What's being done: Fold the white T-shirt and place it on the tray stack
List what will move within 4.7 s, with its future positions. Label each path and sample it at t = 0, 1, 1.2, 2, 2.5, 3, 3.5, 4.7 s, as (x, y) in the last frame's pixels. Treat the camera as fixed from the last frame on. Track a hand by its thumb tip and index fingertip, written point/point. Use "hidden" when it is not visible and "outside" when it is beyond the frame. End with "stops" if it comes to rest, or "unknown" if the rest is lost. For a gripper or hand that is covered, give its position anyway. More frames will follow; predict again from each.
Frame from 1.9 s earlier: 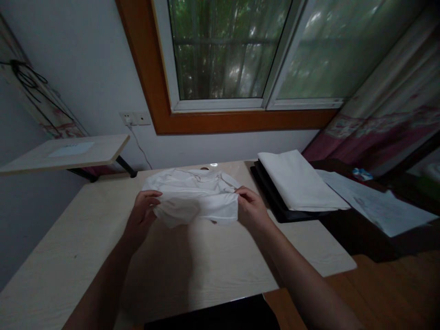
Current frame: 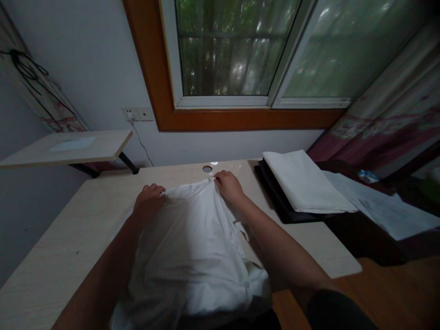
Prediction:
white T-shirt: (189, 247) (189, 247) (189, 246) (184, 250) (189, 249) (190, 240) (190, 240) (191, 234)
left hand: (164, 195)/(165, 193) (152, 188)/(150, 186) (146, 208)/(140, 199) (107, 217)/(107, 216) (165, 196)/(168, 194) (163, 192)/(160, 183) (162, 192)/(159, 183) (158, 189)/(159, 183)
right hand: (216, 180)/(215, 180) (215, 194)/(213, 183) (232, 203)/(234, 200) (250, 186)/(248, 185) (208, 192)/(204, 189) (190, 188)/(190, 181) (222, 183)/(217, 179) (235, 177)/(231, 173)

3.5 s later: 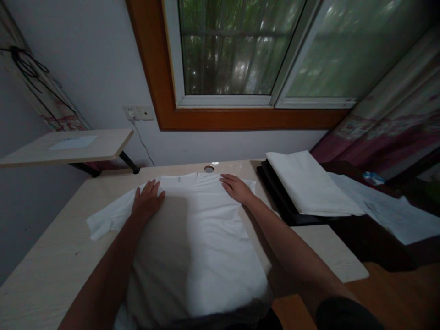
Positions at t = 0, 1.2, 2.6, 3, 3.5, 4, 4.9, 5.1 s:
white T-shirt: (191, 242) (192, 236) (193, 225) (195, 213) (194, 212) (195, 214) (195, 204) (195, 207)
left hand: (163, 193)/(160, 183) (159, 190)/(160, 183) (163, 206)/(164, 195) (168, 191)/(168, 181) (156, 191)/(159, 183) (157, 220)/(159, 206) (154, 209)/(159, 199) (143, 232)/(150, 223)
right hand: (224, 184)/(219, 180) (237, 178)/(233, 174) (225, 195)/(222, 186) (224, 179)/(221, 172) (231, 179)/(228, 173) (234, 202)/(229, 193) (238, 192)/(233, 184) (246, 205)/(240, 198)

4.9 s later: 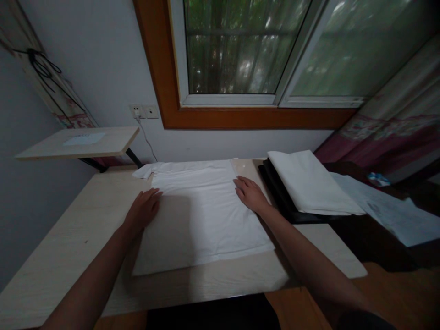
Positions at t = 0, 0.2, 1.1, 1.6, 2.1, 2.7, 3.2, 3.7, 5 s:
white T-shirt: (197, 200) (197, 202) (197, 206) (196, 208) (196, 212) (198, 211) (199, 229) (198, 234) (191, 235)
left hand: (158, 203)/(162, 194) (147, 224)/(154, 216) (138, 256)/(132, 268) (144, 246)/(146, 253) (144, 243)/(144, 250) (167, 204)/(168, 203) (164, 222)/(166, 224) (158, 227)/(157, 232) (158, 200)/(156, 189)
right hand: (238, 190)/(235, 181) (246, 202)/(240, 195) (255, 231)/(262, 239) (244, 220)/(248, 226) (247, 224)/(254, 232) (237, 200)/(234, 198) (238, 222)/(245, 230) (236, 218)/(239, 224) (238, 197)/(235, 189)

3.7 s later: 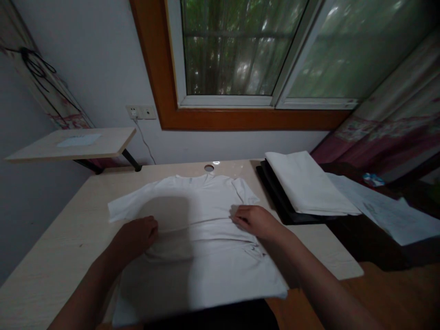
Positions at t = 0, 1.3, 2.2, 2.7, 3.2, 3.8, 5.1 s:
left hand: (155, 229)/(154, 235) (155, 201)/(153, 191) (170, 189)/(165, 180) (162, 188)/(159, 178) (141, 192)/(140, 183) (169, 185)/(170, 179) (164, 195)/(165, 186)
right hand: (234, 220)/(237, 225) (236, 198)/(233, 190) (237, 182)/(234, 175) (214, 182)/(216, 174) (230, 180)/(230, 173) (212, 179)/(211, 175) (220, 185)/(218, 180)

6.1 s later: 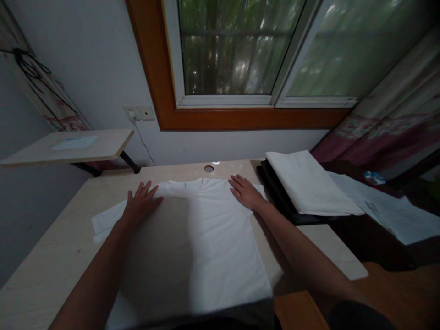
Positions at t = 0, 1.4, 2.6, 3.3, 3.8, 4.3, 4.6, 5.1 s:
left hand: (160, 198)/(157, 187) (157, 197)/(158, 187) (136, 199)/(138, 188) (132, 198)/(134, 188) (114, 202)/(111, 192) (144, 196)/(147, 189) (189, 203)/(194, 196) (227, 202)/(228, 192)

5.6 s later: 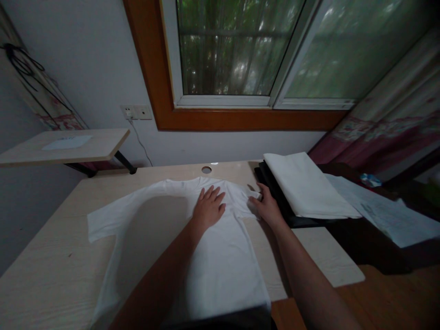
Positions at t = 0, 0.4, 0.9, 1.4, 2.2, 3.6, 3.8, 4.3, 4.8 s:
left hand: (224, 205)/(226, 195) (224, 207)/(229, 202) (218, 199)/(221, 195) (216, 204)/(219, 190) (209, 193)/(208, 181) (206, 189)/(201, 178) (207, 191)/(202, 180) (208, 194)/(211, 186) (207, 207)/(207, 200)
right hand: (252, 197)/(257, 184) (254, 191)/(263, 177) (246, 196)/(239, 189) (241, 202)/(237, 199) (231, 222)/(228, 219) (241, 220)/(234, 212) (233, 221)/(228, 215) (229, 220)/(226, 217) (231, 221)/(228, 219)

